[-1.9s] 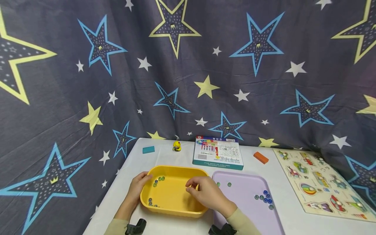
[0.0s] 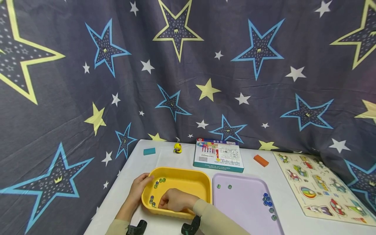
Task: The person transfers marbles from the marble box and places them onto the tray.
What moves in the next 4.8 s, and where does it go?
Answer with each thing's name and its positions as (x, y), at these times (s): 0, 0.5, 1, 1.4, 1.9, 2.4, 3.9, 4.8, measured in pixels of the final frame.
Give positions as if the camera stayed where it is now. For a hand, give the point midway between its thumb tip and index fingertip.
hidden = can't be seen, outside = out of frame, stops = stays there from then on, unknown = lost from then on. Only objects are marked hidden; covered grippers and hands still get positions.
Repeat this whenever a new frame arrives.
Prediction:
blue glass marble: hidden hidden hidden (165, 205) (180, 194) (200, 183) (233, 186) hidden
right hand: (166, 210) (166, 210) (170, 211) (171, 206) (185, 196) (205, 184) (239, 186) (211, 181)

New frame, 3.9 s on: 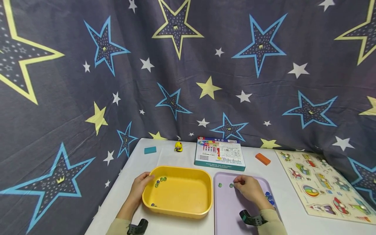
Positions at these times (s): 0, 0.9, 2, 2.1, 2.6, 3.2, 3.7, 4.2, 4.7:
blue glass marble: (234, 185) hidden (261, 197) stops
right hand: (241, 185) (212, 180) (170, 194) (170, 193) (164, 199) (164, 208) (167, 207) (168, 206) (167, 203)

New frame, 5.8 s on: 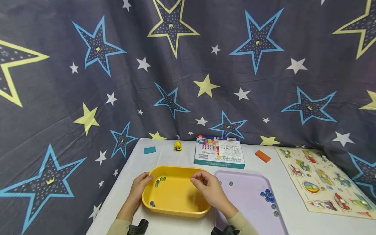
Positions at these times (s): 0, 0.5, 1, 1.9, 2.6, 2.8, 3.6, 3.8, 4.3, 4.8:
blue glass marble: (192, 180) (223, 172) (238, 179) (238, 187) (250, 194) (257, 199) (257, 199) (257, 199) hidden hidden
right hand: (197, 180) (228, 170) (241, 176) (243, 185) (217, 178) (207, 181) (183, 198) (180, 198) (175, 202) (171, 209)

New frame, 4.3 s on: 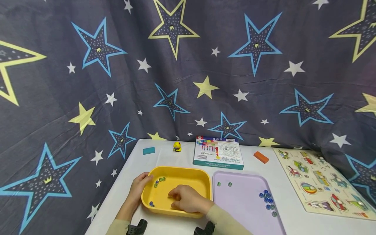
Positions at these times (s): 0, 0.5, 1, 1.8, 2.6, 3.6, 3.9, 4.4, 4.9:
blue glass marble: hidden hidden hidden (157, 206) (166, 198) (207, 180) (216, 181) (226, 187) (226, 191)
right hand: (175, 202) (170, 209) (163, 207) (165, 210) (171, 200) (212, 181) (221, 183) (232, 187) (231, 190)

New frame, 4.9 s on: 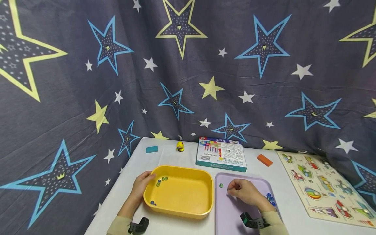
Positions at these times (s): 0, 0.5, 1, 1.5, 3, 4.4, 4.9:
right hand: (234, 192) (234, 192) (232, 187) (206, 185) (162, 204) (167, 208) (169, 204)

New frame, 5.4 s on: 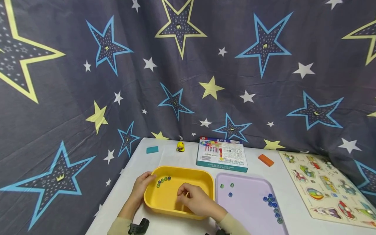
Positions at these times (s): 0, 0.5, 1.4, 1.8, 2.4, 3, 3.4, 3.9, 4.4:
blue glass marble: (178, 197) (195, 187) (231, 179) (239, 188) (238, 195) (244, 204) stops
right hand: (183, 198) (197, 188) (235, 180) (241, 185) (242, 191) (241, 186) (224, 180) (201, 189) (191, 199)

